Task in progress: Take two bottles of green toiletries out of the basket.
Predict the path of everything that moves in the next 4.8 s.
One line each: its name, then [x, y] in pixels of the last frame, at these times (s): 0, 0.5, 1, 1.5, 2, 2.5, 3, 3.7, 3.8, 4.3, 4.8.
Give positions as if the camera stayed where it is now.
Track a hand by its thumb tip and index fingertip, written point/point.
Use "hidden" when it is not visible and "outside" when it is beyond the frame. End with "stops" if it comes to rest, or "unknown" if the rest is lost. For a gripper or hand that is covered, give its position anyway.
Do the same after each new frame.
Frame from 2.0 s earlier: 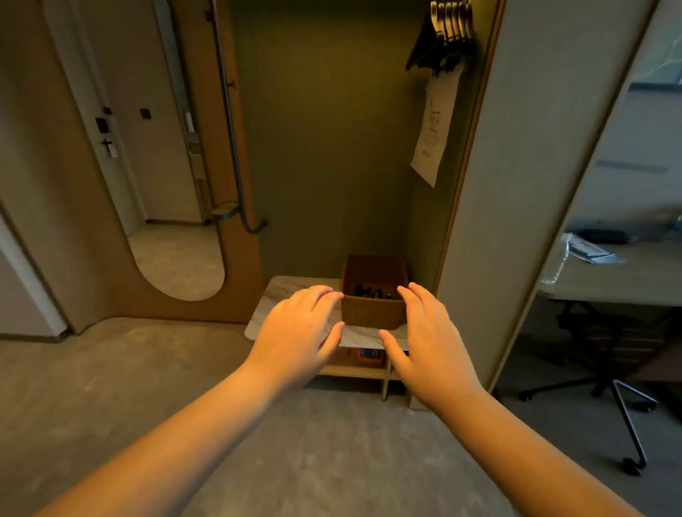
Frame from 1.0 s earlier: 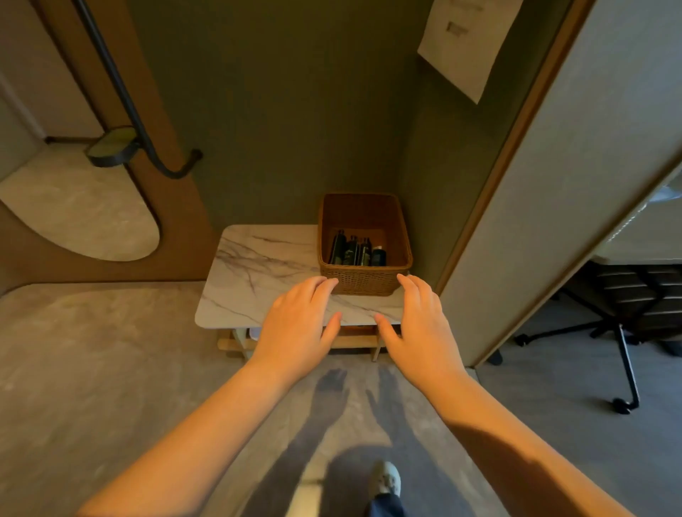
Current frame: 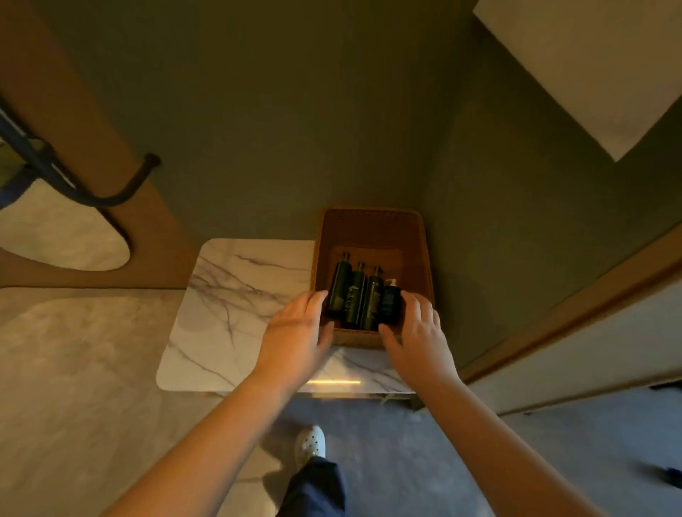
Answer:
tall green pump bottle: [339, 287] [339, 287] [339, 287] [339, 287] [339, 287] [340, 286] [340, 285] [347, 264] [347, 257] [323, 212] [282, 199]
green conditioner pump bottle: [355, 296] [355, 296] [355, 296] [355, 296] [355, 296] [357, 288] [357, 291] [365, 279] [365, 270] [352, 215] [325, 219]
left hand: [334, 322]/[328, 290] [326, 280]/[324, 259] [335, 276]/[330, 257] [344, 286]/[335, 268] [345, 295]/[339, 276] [345, 305]/[335, 280] [345, 299]/[332, 278] [353, 279]/[336, 251] [353, 272]/[334, 243] [331, 228]/[309, 186] [269, 233]/[260, 162]
right hand: [381, 321]/[403, 287] [353, 287]/[371, 264] [358, 280]/[369, 265] [355, 284]/[361, 271] [352, 291]/[357, 278] [350, 300]/[363, 282] [346, 299]/[367, 284] [355, 286]/[364, 272] [356, 278]/[365, 261] [341, 224]/[358, 202] [296, 216]/[335, 204]

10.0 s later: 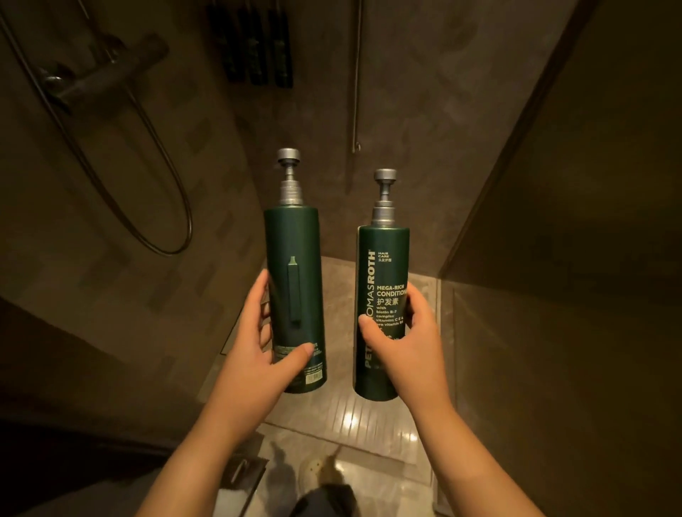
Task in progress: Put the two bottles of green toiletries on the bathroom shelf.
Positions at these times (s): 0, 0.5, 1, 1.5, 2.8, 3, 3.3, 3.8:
tall green pump bottle: [295, 290] [245, 148] [217, 90] [51, 23] outside outside outside outside
green conditioner pump bottle: [382, 304] [313, 164] [267, 91] [121, 20] outside outside outside outside
left hand: [313, 349]/[265, 267] [270, 207]/[218, 142] [251, 148]/[182, 95] [124, 108]/outside outside outside outside outside
right hand: [358, 319]/[384, 280] [298, 183]/[315, 151] [261, 116]/[257, 84] [123, 67]/[98, 11] outside outside outside outside

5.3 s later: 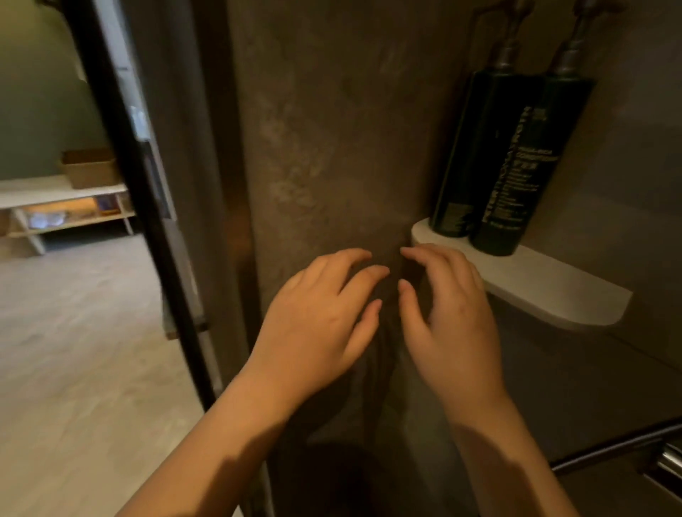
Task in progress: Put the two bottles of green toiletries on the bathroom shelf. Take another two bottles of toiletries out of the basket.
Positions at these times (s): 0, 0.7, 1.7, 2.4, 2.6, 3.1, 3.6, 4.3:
left hand: [376, 303]/[377, 269] outside outside outside outside outside [2, 155]/outside [20, 135]/[18, 132]
right hand: [402, 282]/[404, 247] outside outside outside outside outside [28, 152]/[37, 142] [44, 135]/[49, 128]

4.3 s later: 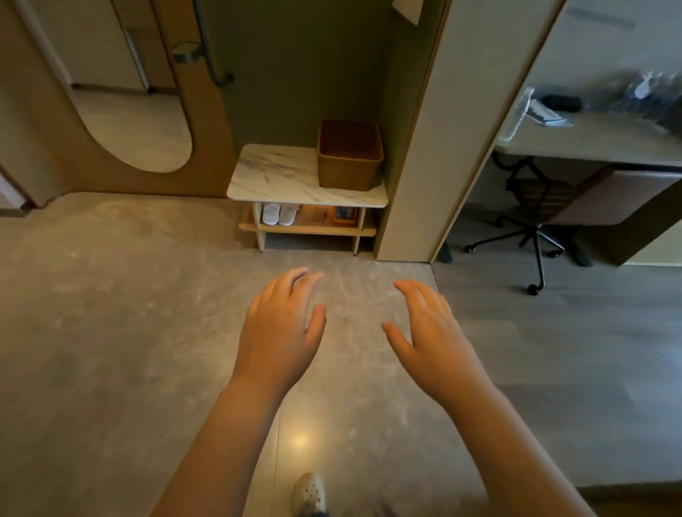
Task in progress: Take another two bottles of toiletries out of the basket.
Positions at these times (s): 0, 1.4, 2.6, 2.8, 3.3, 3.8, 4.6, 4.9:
left hand: [321, 302]/[317, 273] [347, 110]/[345, 103] [340, 100]/[338, 94] [343, 109]/[339, 100] [351, 143]/[347, 137] [355, 163]/[352, 156] [353, 171]/[348, 158] [354, 173]/[345, 165]
right hand: [381, 317]/[395, 273] [379, 123]/[383, 112] [356, 109]/[361, 99] [358, 117]/[363, 108] [357, 146]/[361, 141] [359, 163]/[364, 160] [357, 165]/[363, 161] [354, 168]/[365, 162]

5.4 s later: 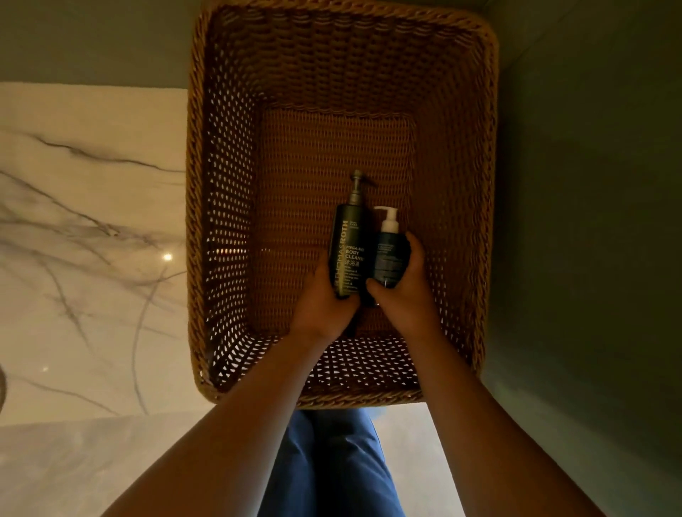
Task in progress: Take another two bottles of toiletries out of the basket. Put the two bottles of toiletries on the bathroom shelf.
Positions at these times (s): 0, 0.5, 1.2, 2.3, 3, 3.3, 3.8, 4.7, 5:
green body cleanser pump bottle: [350, 254] [257, 288] hidden hidden hidden hidden hidden hidden hidden
small blue bottle with white pump: [390, 259] [365, 263] hidden hidden hidden hidden hidden hidden hidden
left hand: [362, 286]/[347, 246] [304, 339]/[236, 240] unknown
right hand: [366, 280]/[402, 233] [327, 314]/[393, 186] unknown

